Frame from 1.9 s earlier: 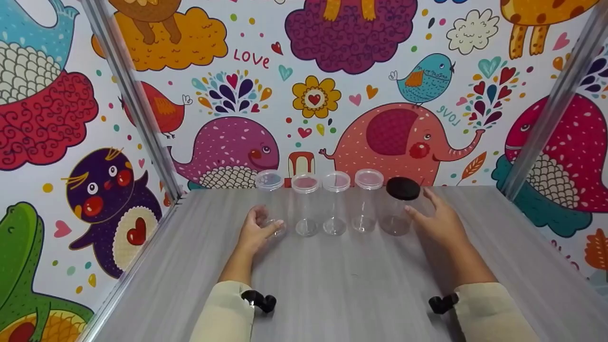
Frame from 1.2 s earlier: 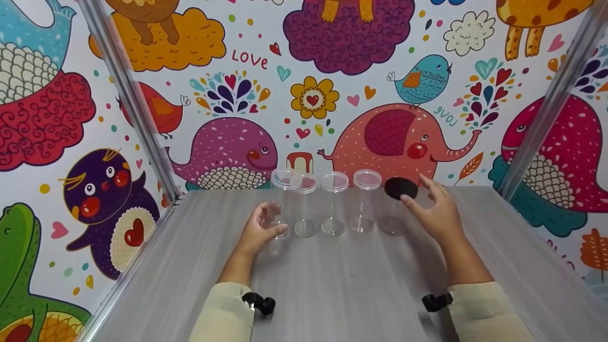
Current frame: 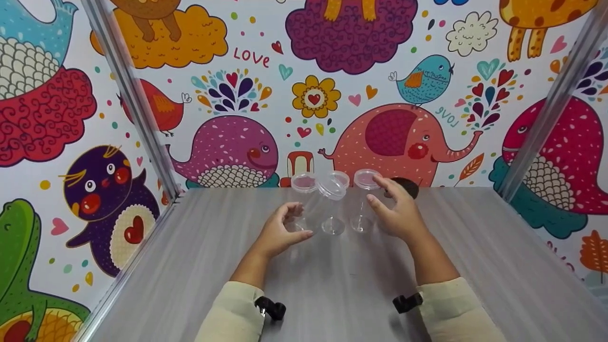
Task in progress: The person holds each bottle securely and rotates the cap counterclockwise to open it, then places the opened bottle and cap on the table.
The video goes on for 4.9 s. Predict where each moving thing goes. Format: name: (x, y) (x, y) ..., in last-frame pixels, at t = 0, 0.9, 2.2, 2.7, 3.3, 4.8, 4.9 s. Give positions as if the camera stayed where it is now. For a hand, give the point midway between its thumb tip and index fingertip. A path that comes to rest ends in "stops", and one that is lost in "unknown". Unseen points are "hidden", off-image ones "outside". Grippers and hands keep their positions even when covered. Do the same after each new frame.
clear plastic jar: (313, 208) (325, 211) stops
clear plastic screw lid: (332, 186) (349, 192) stops
left hand: (307, 223) (321, 225) stops
right hand: (370, 191) (351, 195) (350, 203) stops

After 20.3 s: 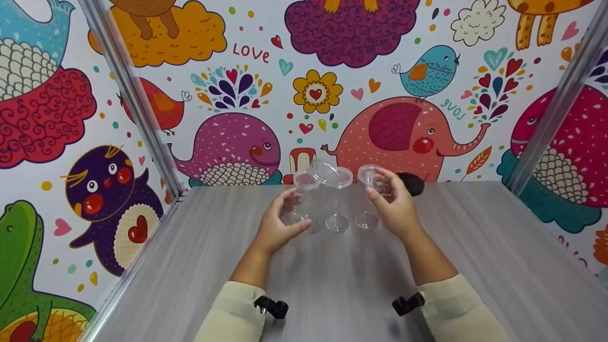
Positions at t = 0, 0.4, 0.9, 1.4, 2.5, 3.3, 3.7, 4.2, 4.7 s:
clear plastic jar: (306, 194) (284, 183) (250, 185) (225, 191) (217, 201) (215, 201) stops
clear plastic screw lid: (371, 181) (382, 183) (402, 178) (439, 172) (440, 205) (428, 214) stops
left hand: (304, 209) (282, 200) (250, 200) (225, 207) (219, 217) (214, 218) (209, 219) (202, 208) (225, 200)
right hand: (370, 184) (380, 184) (407, 178) (449, 171) (443, 209) (431, 218) (429, 217) (441, 206) (447, 191)

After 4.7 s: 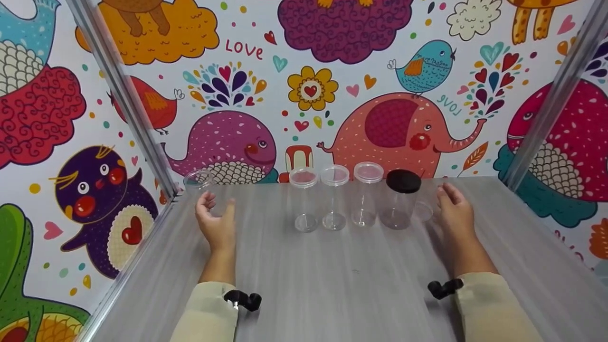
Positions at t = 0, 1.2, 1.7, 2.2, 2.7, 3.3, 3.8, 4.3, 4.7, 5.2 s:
clear plastic jar: (304, 203) (304, 203) (302, 206) (307, 198) (319, 197) (337, 197) stops
clear plastic screw lid: (303, 178) (303, 178) (300, 179) (316, 169) (333, 171) (360, 171) (364, 177) stops
left hand: (220, 200) (303, 214) (302, 217) (305, 211) (317, 211) (333, 211) stops
right hand: (444, 188) (439, 175) (435, 174) (416, 172) (381, 174) (360, 175) (357, 179) (358, 180) (359, 183) (359, 177)

